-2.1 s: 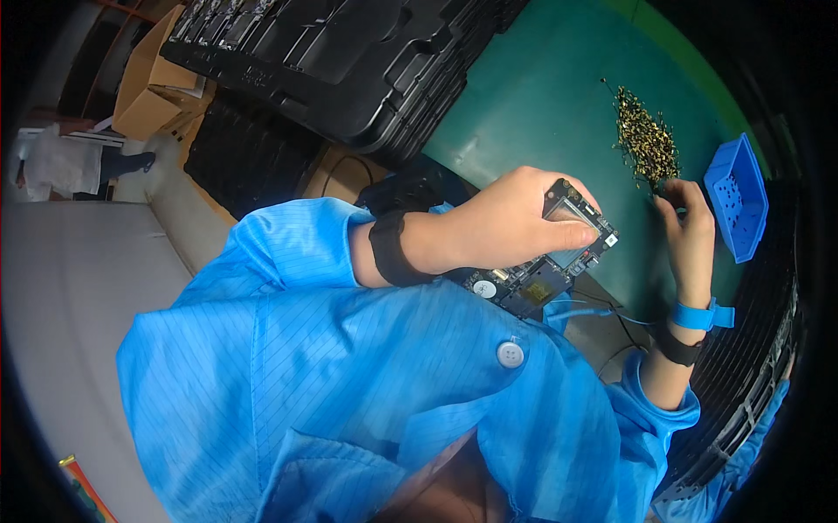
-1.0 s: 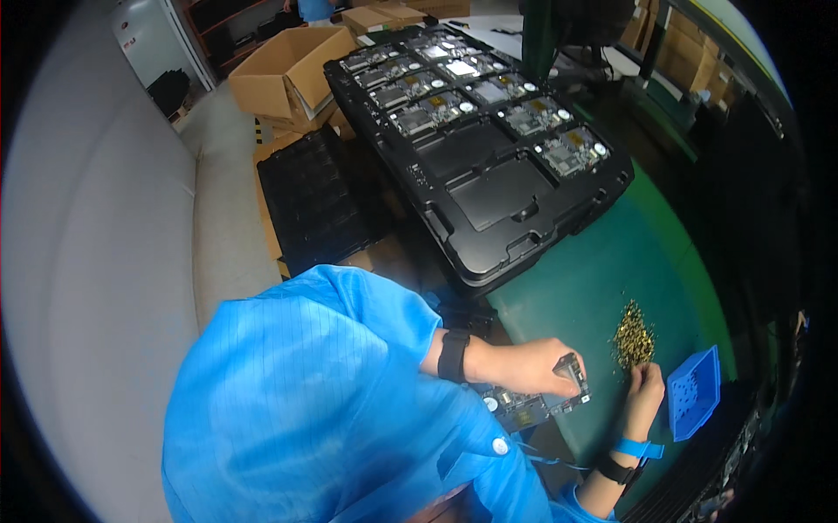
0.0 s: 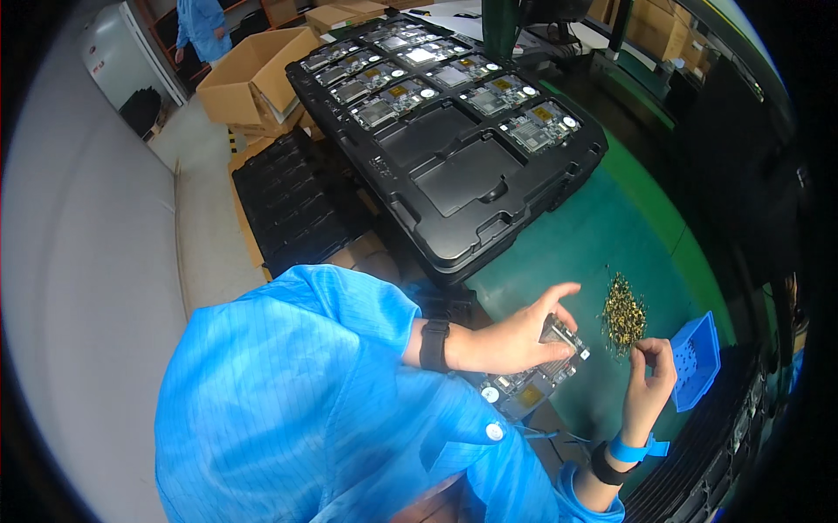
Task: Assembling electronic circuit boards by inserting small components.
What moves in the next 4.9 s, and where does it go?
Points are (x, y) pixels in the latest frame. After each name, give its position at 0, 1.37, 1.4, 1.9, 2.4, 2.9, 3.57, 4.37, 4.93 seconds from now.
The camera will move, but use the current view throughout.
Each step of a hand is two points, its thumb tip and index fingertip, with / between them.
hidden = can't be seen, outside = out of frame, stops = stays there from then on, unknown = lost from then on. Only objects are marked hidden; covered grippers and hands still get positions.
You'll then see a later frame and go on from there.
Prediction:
short black wire with gold connectors: (634, 345) (589, 362) (588, 363) (594, 362) (590, 360) (589, 355) (588, 361) stops
left hand: (567, 351)/(577, 297) (565, 364)/(574, 361) (565, 363)/(574, 360) (568, 371)/(591, 335) (568, 371)/(578, 352) (567, 368)/(572, 352) (567, 374)/(571, 351) (569, 372)/(571, 356) (570, 375)/(573, 359)
right hand: (635, 352)/(641, 352) (586, 365)/(596, 357) (581, 366)/(590, 359) (600, 362)/(598, 363) (590, 365)/(590, 367) (590, 360)/(591, 361) (588, 366)/(590, 367) stops

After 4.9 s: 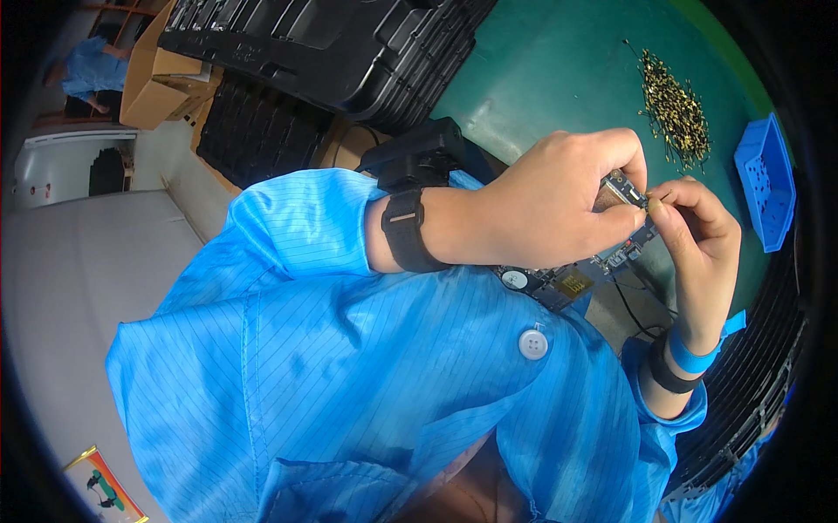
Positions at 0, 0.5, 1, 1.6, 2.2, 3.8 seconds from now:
short black wire with gold connectors: (653, 197) (661, 204) (664, 207) (663, 217) (662, 213) (665, 227)
right hand: (653, 210)/(653, 200) (653, 213)/(657, 205) (654, 223)/(653, 210) (652, 228)/(655, 214) (653, 226)/(653, 214) (658, 240)/(659, 230)

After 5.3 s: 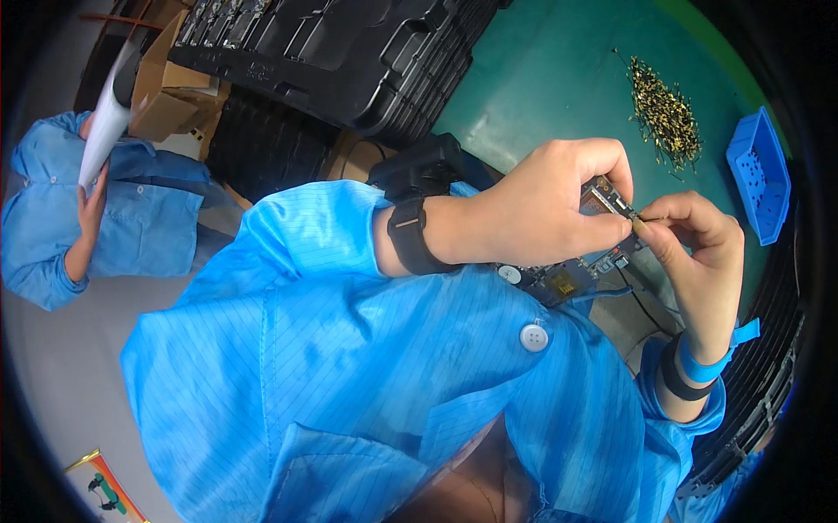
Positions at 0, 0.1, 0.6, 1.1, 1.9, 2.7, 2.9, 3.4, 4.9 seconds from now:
black circuit board: (570, 245) (570, 243) (570, 245) (571, 244) (569, 246) (591, 221) (591, 215) (606, 237) (554, 257)
short black wire with gold connectors: (651, 218) (652, 216) (652, 215) (651, 215) (645, 219) hidden hidden hidden (625, 231)
left hand: (620, 232)/(619, 206) (620, 231)/(620, 205) (619, 230)/(618, 204) (622, 230)/(619, 206) (620, 233)/(617, 208) (615, 193)/(605, 124) (613, 159)/(617, 136) (583, 178)/(615, 185) (590, 242)/(575, 241)
right hand: (644, 229)/(649, 225) (644, 228)/(647, 221) (643, 224)/(648, 220) (643, 225)/(647, 220) (644, 229)/(647, 227) (640, 208)/(643, 188) (672, 215)/(666, 167) (642, 228)/(642, 213) (639, 222)/(626, 226)

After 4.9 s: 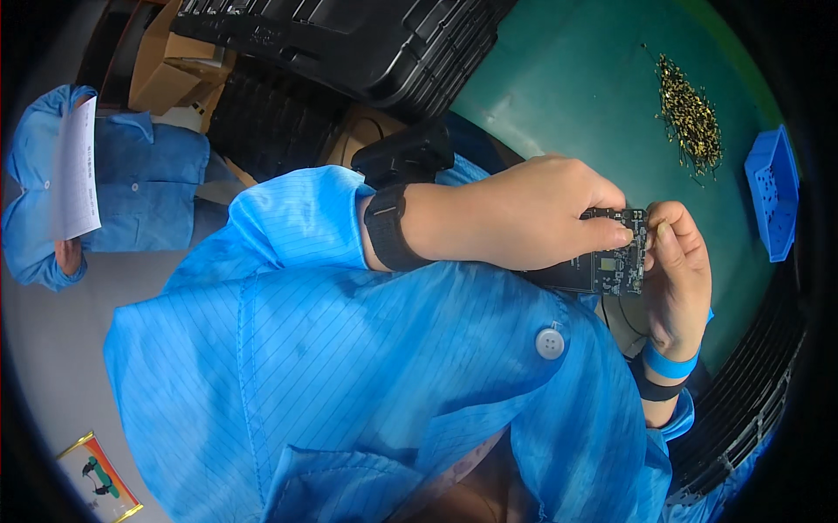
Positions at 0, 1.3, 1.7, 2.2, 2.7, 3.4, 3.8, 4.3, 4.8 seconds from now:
black circuit board: (576, 252) (579, 255) (581, 260) (585, 277) (584, 279) (602, 278) (604, 276) (608, 274) (610, 274)
short black wire with gold connectors: (649, 231) (650, 242) (654, 243) hidden hidden hidden hidden (667, 257) (665, 257)
left hand: (615, 240)/(598, 238) (620, 243)/(597, 237) (619, 252)/(603, 249) (626, 273)/(605, 270) (625, 278)/(606, 271) (634, 273)/(610, 261) (637, 274)/(610, 258) (644, 266)/(621, 252) (641, 265)/(622, 250)
right hand: (666, 224)/(650, 227) (650, 248)/(652, 243) (664, 254)/(657, 244) (654, 304)/(651, 284) (646, 303)/(648, 289) (656, 268)/(668, 277) (658, 261)/(673, 270) (665, 264)/(682, 261) (665, 262)/(680, 269)

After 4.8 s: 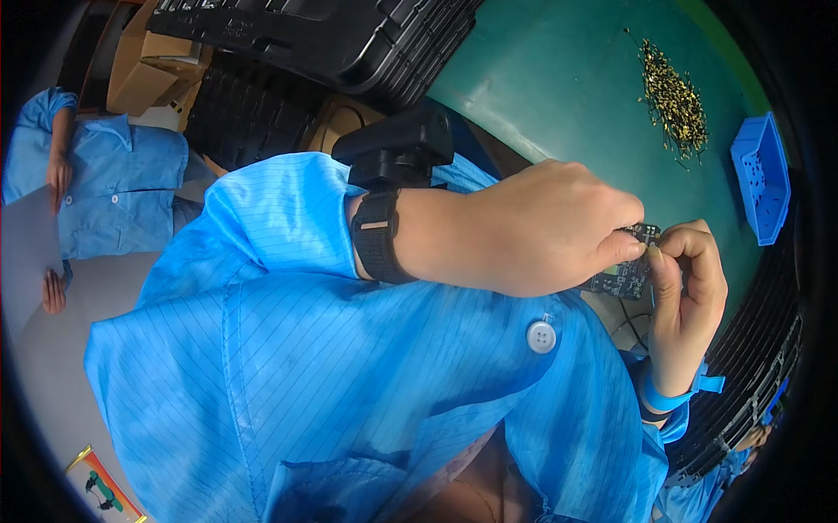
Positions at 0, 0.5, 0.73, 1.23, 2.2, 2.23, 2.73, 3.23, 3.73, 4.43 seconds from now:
black circuit board: (596, 261) (606, 260) (606, 256) (604, 262) (613, 249) (614, 247) (634, 250) (630, 265) (628, 269) (602, 242)
short black wire with gold connectors: (652, 245) (657, 247) (655, 243) (653, 250) (658, 236) (658, 234) (666, 246) (662, 262) (660, 265) (658, 231)
left hand: (628, 253)/(607, 237) (630, 251)/(603, 241) (627, 248)/(600, 238) (623, 254)/(596, 242) (627, 246)/(607, 228) (627, 244)/(607, 225) (637, 253)/(619, 234) (629, 272)/(614, 251) (631, 272)/(610, 254) (634, 232)/(610, 220)
right hand: (652, 249)/(667, 256) (658, 250)/(672, 256) (655, 246)/(670, 253) (657, 249)/(667, 256) (658, 242)/(674, 241) (655, 240)/(671, 236) (660, 253)/(673, 239) (656, 270)/(670, 257) (653, 271)/(668, 259) (637, 281)/(674, 196)

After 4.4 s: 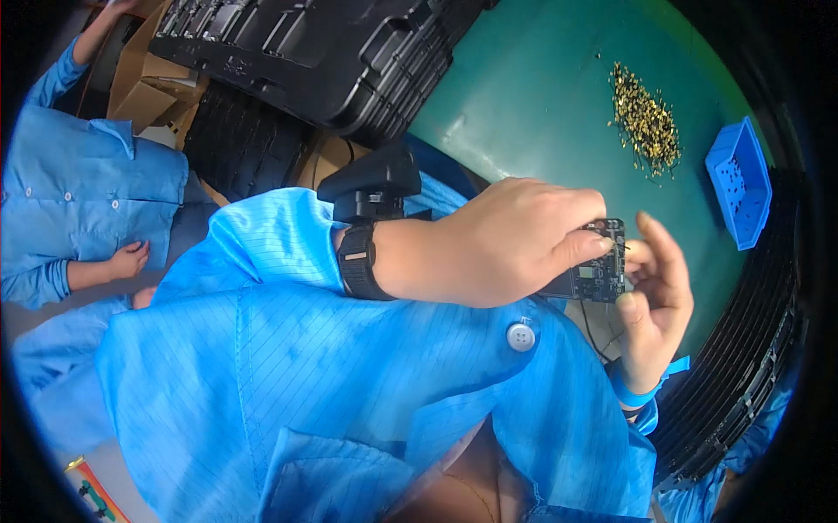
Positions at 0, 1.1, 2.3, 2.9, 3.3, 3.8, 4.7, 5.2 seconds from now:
black circuit board: (570, 261) (573, 233) (572, 225) (583, 245) (580, 250) (584, 260) (591, 261) (588, 266)
left hand: (600, 251)/(578, 241) (583, 248)/(605, 209) (584, 240)/(609, 198) (606, 284)/(649, 191) (588, 290)/(651, 214) (597, 310)/(669, 215) (583, 311)/(655, 224) (583, 327)/(653, 230)
right hand: (606, 296)/(643, 214) (647, 261)/(661, 181) (638, 234)/(663, 222) (630, 249)/(680, 196) (621, 257)/(679, 227) (619, 264)/(681, 240) (606, 272)/(667, 246) (610, 281)/(667, 253)

